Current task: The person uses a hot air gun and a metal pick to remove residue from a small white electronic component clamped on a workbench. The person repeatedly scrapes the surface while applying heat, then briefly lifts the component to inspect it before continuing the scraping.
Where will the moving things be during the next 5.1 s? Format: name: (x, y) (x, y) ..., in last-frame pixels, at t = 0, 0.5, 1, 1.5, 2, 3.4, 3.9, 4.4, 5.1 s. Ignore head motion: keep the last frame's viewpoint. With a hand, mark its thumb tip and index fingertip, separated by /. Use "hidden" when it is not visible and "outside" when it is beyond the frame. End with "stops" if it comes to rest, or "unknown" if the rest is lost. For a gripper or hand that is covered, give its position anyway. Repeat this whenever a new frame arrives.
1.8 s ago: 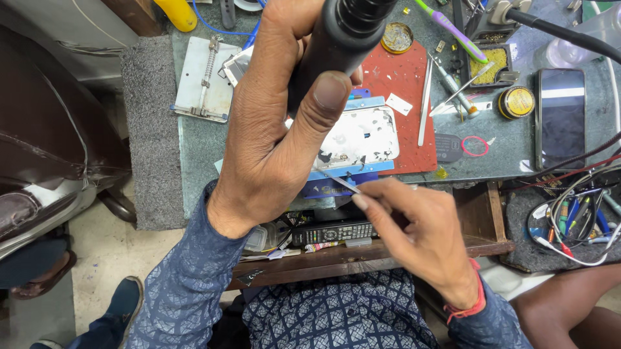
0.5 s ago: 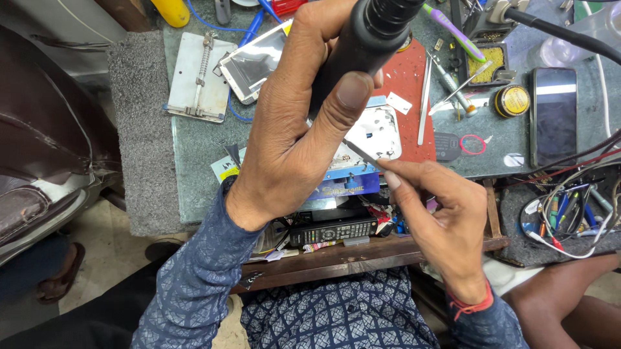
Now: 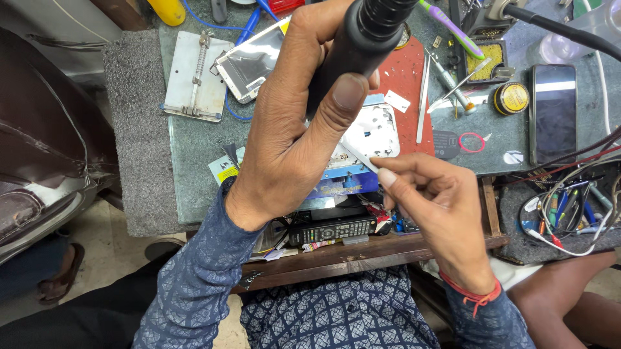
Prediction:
black hot air gun: (358, 47) (358, 44) (362, 48) (354, 49) (351, 46) (354, 46) (349, 43) stops
flat metal pick: (363, 159) (366, 164) (363, 166) (357, 165) (355, 162) (350, 167) (352, 165) (352, 162) (359, 154)
left hand: (337, 101)/(356, 41) (345, 103)/(359, 46) (339, 103)/(356, 40) (341, 102)/(354, 53) (337, 99)/(348, 52) (335, 100)/(350, 49) (332, 94)/(342, 45) stops
right hand: (383, 177)/(374, 163) (388, 188)/(381, 169) (386, 192)/(378, 175) (378, 187)/(369, 171) (376, 190)/(370, 172) (368, 197)/(361, 178) (371, 186)/(363, 169) (368, 187)/(364, 165) (380, 185)/(380, 165)

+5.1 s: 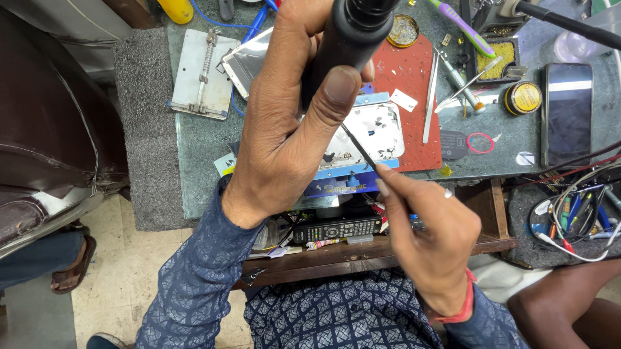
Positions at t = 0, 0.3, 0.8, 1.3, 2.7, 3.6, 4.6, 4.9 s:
black hot air gun: (348, 39) (347, 39) (347, 42) (344, 43) (338, 37) (337, 40) (333, 42) (331, 40)
flat metal pick: (364, 153) (353, 157) (360, 153) (354, 158) (364, 125) (365, 114) (370, 118) (360, 124)
left hand: (336, 92)/(346, 44) (331, 94)/(343, 44) (325, 98)/(338, 43) (320, 99)/(336, 35) (322, 94)/(334, 37) (316, 100)/(331, 37) stops
right hand: (384, 186)/(384, 165) (374, 183)/(370, 166) (381, 181)/(378, 162) (374, 184)/(372, 166) (392, 122)/(382, 122) (398, 113)/(387, 107) (399, 117)/(391, 114) (391, 126)/(379, 120)

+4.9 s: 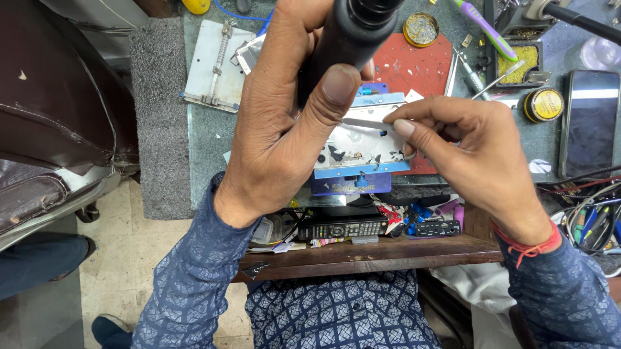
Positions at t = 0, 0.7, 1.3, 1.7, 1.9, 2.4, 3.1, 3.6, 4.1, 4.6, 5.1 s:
black hot air gun: (349, 37) (347, 37) (343, 38) (347, 39) (344, 40) (342, 41) (339, 41) (336, 42) (341, 41) (338, 42) (334, 48)
flat metal pick: (372, 124) (363, 134) (362, 135) (369, 125) (366, 120) (361, 125) (359, 129) (359, 129) (361, 126) (355, 133) (355, 133)
left hand: (331, 96)/(347, 34) (329, 98)/(342, 40) (326, 98)/(337, 38) (324, 98)/(339, 43) (331, 95)/(340, 41) (325, 100)/(335, 46) (331, 95)/(338, 39) (322, 101)/(333, 42) stops
right hand: (404, 128)/(392, 121) (390, 144)/(377, 133) (390, 145)/(375, 144) (395, 136)/(383, 119) (397, 132)/(381, 114) (389, 135)/(377, 119) (388, 138)/(375, 123) (391, 138)/(378, 123) (395, 142)/(379, 118) (382, 146)/(371, 129) (376, 136)/(370, 142)

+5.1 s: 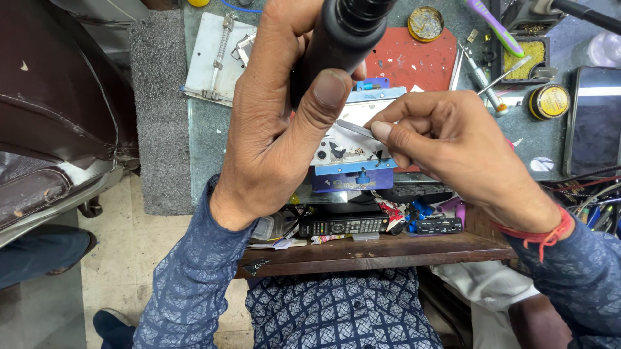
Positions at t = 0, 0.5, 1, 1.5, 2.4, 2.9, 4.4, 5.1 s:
black hot air gun: (340, 41) (352, 42) (353, 41) (353, 35) (356, 37) (357, 35) (358, 31) (354, 30)
flat metal pick: (358, 129) (363, 129) (353, 152) (363, 128) (381, 85) hidden hidden hidden
left hand: (327, 97)/(341, 38) (332, 96)/(342, 36) (335, 100)/(348, 35) (329, 93)/(344, 24) (343, 87)/(357, 30) (331, 95)/(355, 33) (335, 95)/(356, 36) (334, 89)/(353, 33)
right hand: (379, 132)/(373, 138) (385, 125)/(375, 135) (362, 177)/(353, 173) (398, 137)/(384, 121) (386, 91)/(374, 70) (368, 79)/(359, 68) (357, 86)/(335, 49) (350, 81)/(334, 44)

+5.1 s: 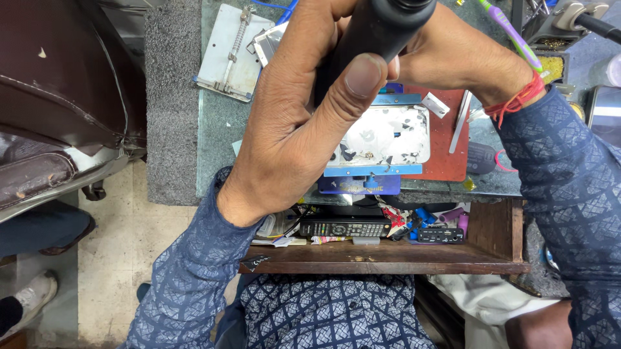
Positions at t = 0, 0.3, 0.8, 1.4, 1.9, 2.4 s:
black hot air gun: (375, 33) (374, 33) (381, 37) (381, 41) (377, 41) (383, 45)
left hand: (349, 91)/(373, 35) (350, 93)/(373, 37) (353, 94)/(376, 38) (352, 99)/(376, 41) (352, 99)/(374, 44) (358, 104)/(377, 47)
right hand: (362, 84)/(349, 45) (363, 84)/(347, 45) (368, 88)/(353, 48) (372, 88)/(354, 52) (372, 105)/(378, 89) (416, 140)/(412, 134)

